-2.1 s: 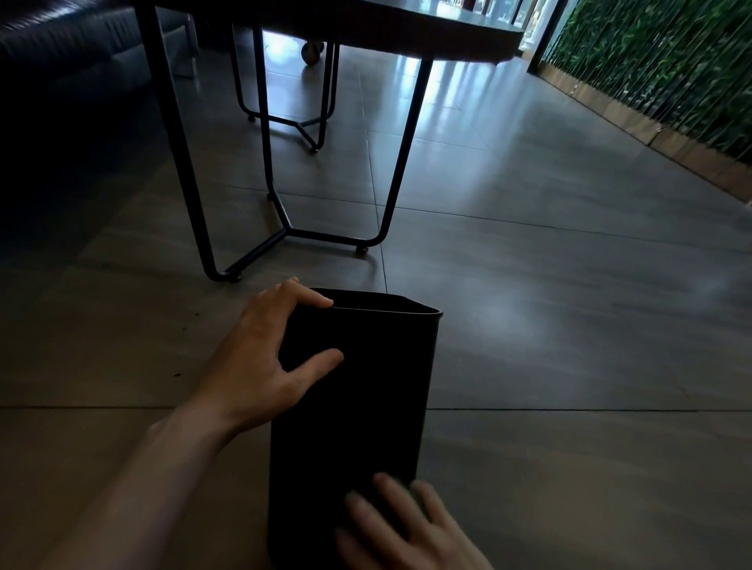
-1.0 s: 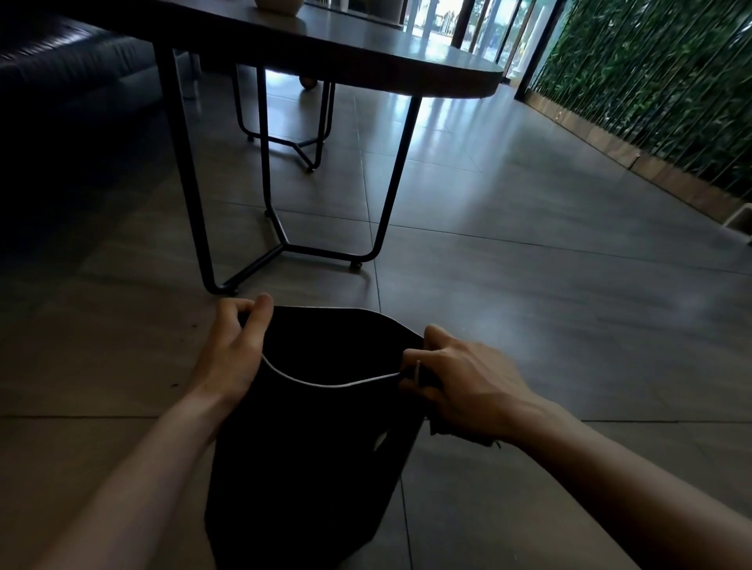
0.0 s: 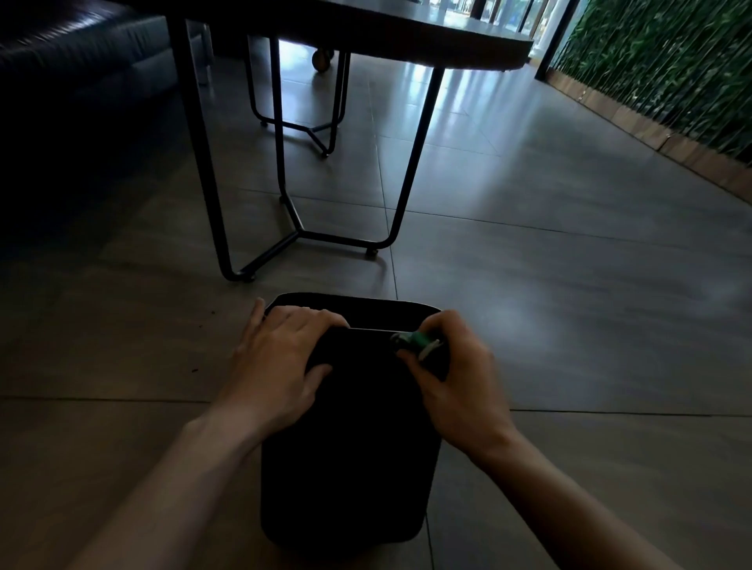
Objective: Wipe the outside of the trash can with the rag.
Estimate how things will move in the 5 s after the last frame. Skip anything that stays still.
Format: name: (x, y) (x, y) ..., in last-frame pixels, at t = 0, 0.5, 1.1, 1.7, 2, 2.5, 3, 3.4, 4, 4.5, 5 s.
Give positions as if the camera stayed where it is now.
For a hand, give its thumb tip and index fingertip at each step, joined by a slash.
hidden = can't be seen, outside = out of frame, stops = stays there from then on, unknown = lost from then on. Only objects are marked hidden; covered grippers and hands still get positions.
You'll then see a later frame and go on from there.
black trash can: (350, 423) (352, 420) (356, 423) (372, 375) (375, 374) (368, 438) stops
green rag: (423, 350) (383, 365) (391, 322) (387, 350) (395, 386) (395, 390) (377, 376) (383, 399) (394, 352) (388, 412) (420, 357)
left hand: (330, 366)/(349, 325) (308, 362)/(347, 315) (304, 365)/(350, 314) (323, 361)/(364, 323) (342, 333)/(363, 333) (343, 332)/(365, 326) (332, 355)/(357, 310) (324, 362)/(358, 312) (327, 361)/(358, 314) (332, 366)/(365, 315) (331, 368)/(364, 315)
right hand: (402, 354)/(421, 340) (353, 433)/(350, 372) (389, 362)/(379, 317) (395, 389)/(374, 356) (390, 429)/(368, 393) (413, 406)/(396, 359) (349, 456)/(357, 388) (350, 439)/(332, 411) (370, 395)/(364, 354) (389, 460)/(362, 427) (406, 354)/(436, 327)

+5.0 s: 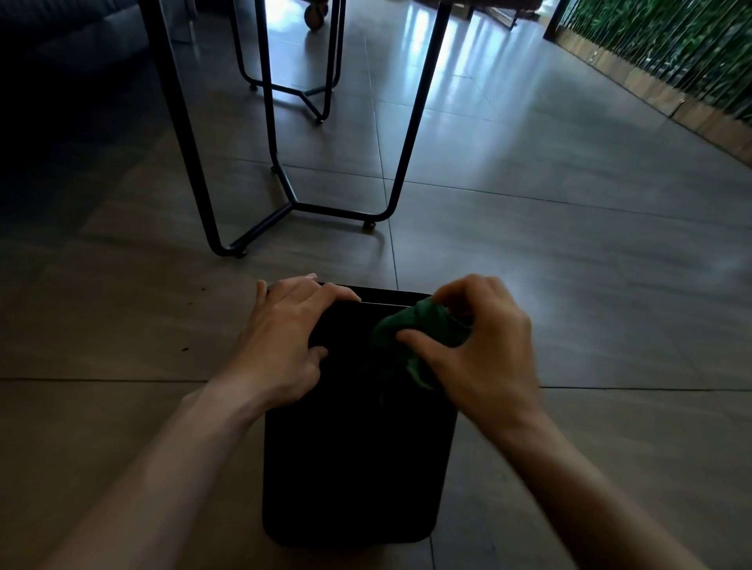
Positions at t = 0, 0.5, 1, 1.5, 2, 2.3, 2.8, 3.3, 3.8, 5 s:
green rag: (417, 337) (369, 459) (391, 360) (399, 334) (406, 327) (392, 433) (401, 321) (405, 342) (407, 380) hidden
left hand: (322, 348)/(357, 291) (322, 348)/(359, 293) (321, 349)/(359, 295) (325, 348)/(359, 295) (325, 348)/(358, 292) (326, 348)/(358, 292) (323, 349)/(358, 293) (325, 352)/(358, 295) (326, 350)/(360, 295) (328, 373)/(369, 304)
right hand: (402, 334)/(435, 304) (340, 506)/(317, 479) (370, 402)/(359, 367) (390, 354)/(389, 315) (399, 349)/(400, 298) (359, 494)/(344, 454) (395, 349)/(389, 308) (396, 367)/(387, 336) (397, 404)/(378, 381) (369, 401)/(355, 374)

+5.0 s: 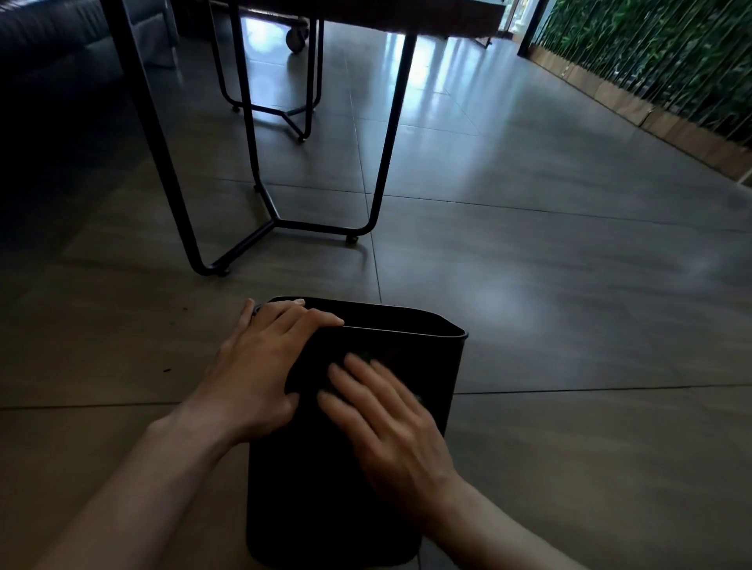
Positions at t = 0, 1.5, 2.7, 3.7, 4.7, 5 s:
black trash can: (343, 433) (348, 438) (373, 441) (354, 418) stops
green rag: hidden (415, 483) (548, 407) (437, 313) (382, 321) (382, 487)
left hand: (302, 388)/(340, 319) (306, 404)/(332, 330) (312, 364)/(301, 338) (331, 353)/(341, 280) (324, 347)/(340, 283) (326, 352)/(342, 287)
right hand: (342, 415)/(328, 389) (409, 491)/(397, 492) (497, 403)/(496, 387) (396, 281)/(439, 245) (360, 348)/(355, 315) (358, 530)/(331, 532)

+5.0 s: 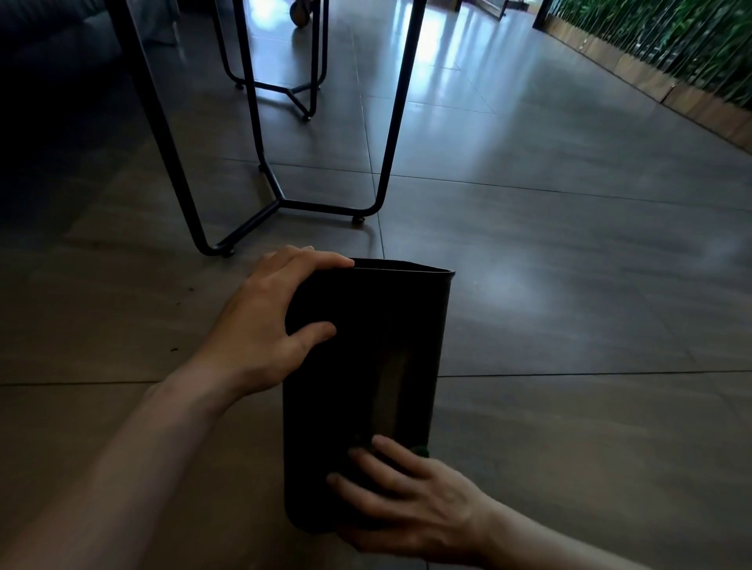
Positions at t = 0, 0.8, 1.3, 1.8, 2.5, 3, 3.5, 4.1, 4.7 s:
black trash can: (362, 391) (366, 380) (367, 368) (366, 365) (368, 363) (368, 367) (369, 366) (368, 363) (361, 369)
green rag: (388, 464) hidden hidden (396, 278) (400, 300) (404, 281) (403, 293) (438, 416) (453, 310)
left hand: (331, 328)/(347, 260) (330, 327)/(350, 264) (335, 280)/(354, 265) (331, 258)/(350, 260) (331, 258)/(346, 263) (330, 264)/(344, 268) (331, 264)/(345, 268) (330, 265)/(343, 270) (333, 270)/(344, 276)
right hand: (363, 506)/(336, 507) (366, 449)/(339, 452) (353, 422)/(332, 419) (379, 313)/(370, 286) (367, 351)/(356, 322) (385, 315)/(376, 279) (394, 328)/(375, 300) (448, 379)/(416, 358) (453, 257)/(480, 262)

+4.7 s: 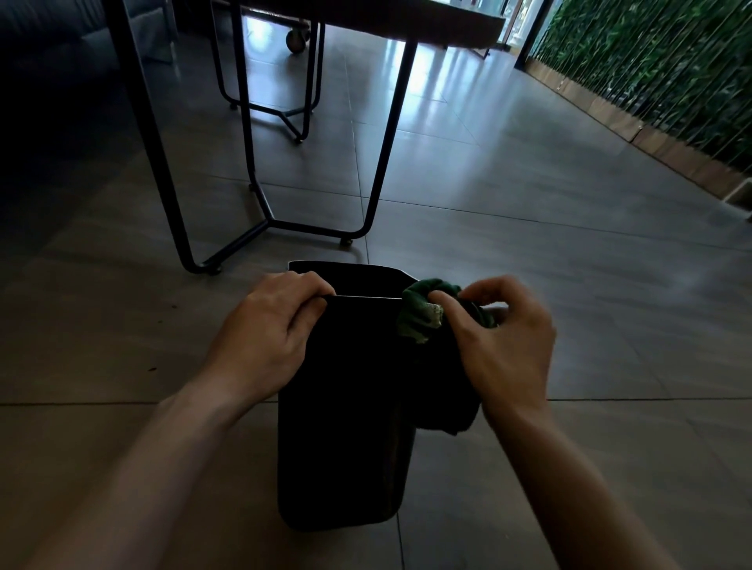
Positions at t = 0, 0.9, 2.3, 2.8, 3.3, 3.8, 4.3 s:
black trash can: (347, 397) (352, 393) (343, 447) (355, 441) (364, 441) (359, 445) (356, 441)
green rag: (437, 341) (402, 493) (361, 340) (353, 523) (372, 491) (460, 404) (412, 370)
left hand: (322, 299)/(333, 305) (324, 303)/(334, 308) (313, 302)/(321, 310) (331, 300)/(333, 309) stops
right hand: (438, 291)/(463, 296) (342, 511)/(327, 503) (388, 346)/(380, 316) (365, 533)/(342, 534) (391, 492)/(376, 482) (435, 411)/(427, 352) (413, 328)/(436, 317)

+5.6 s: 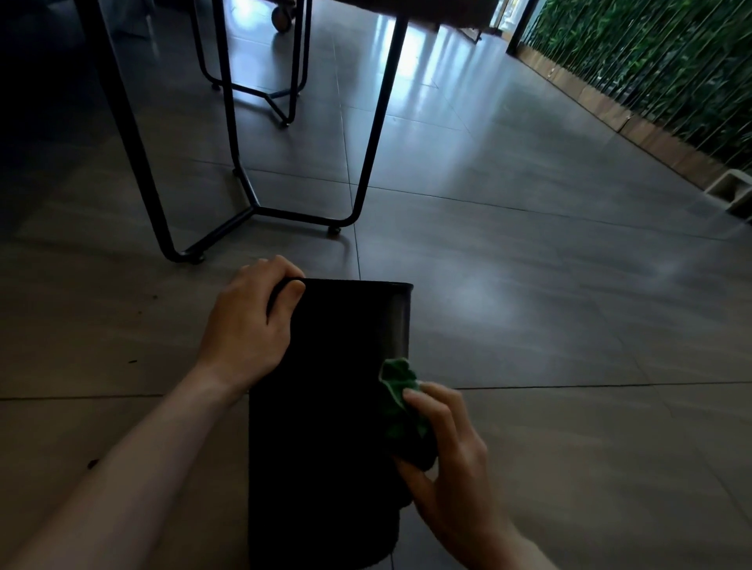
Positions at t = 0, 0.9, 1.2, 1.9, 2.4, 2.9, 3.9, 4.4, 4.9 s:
green rag: (405, 411) (376, 367) (386, 447) (401, 371) (374, 367) (392, 377) (404, 311) (429, 360) (423, 450)
left hand: (297, 281)/(302, 290) (324, 333)/(315, 272) (332, 335)/(324, 273) (330, 341)/(324, 278) (329, 342)/(323, 280) (329, 341)/(322, 278) (330, 341)/(325, 279) (333, 348)/(330, 285) (334, 348)/(329, 284)
right hand: (393, 448)/(404, 391) (390, 410)/(375, 361) (419, 466)/(371, 432) (411, 349)/(431, 319) (329, 418)/(375, 349) (386, 416)/(396, 358) (374, 325)/(406, 279) (421, 347)/(445, 329) (412, 426)/(424, 408)

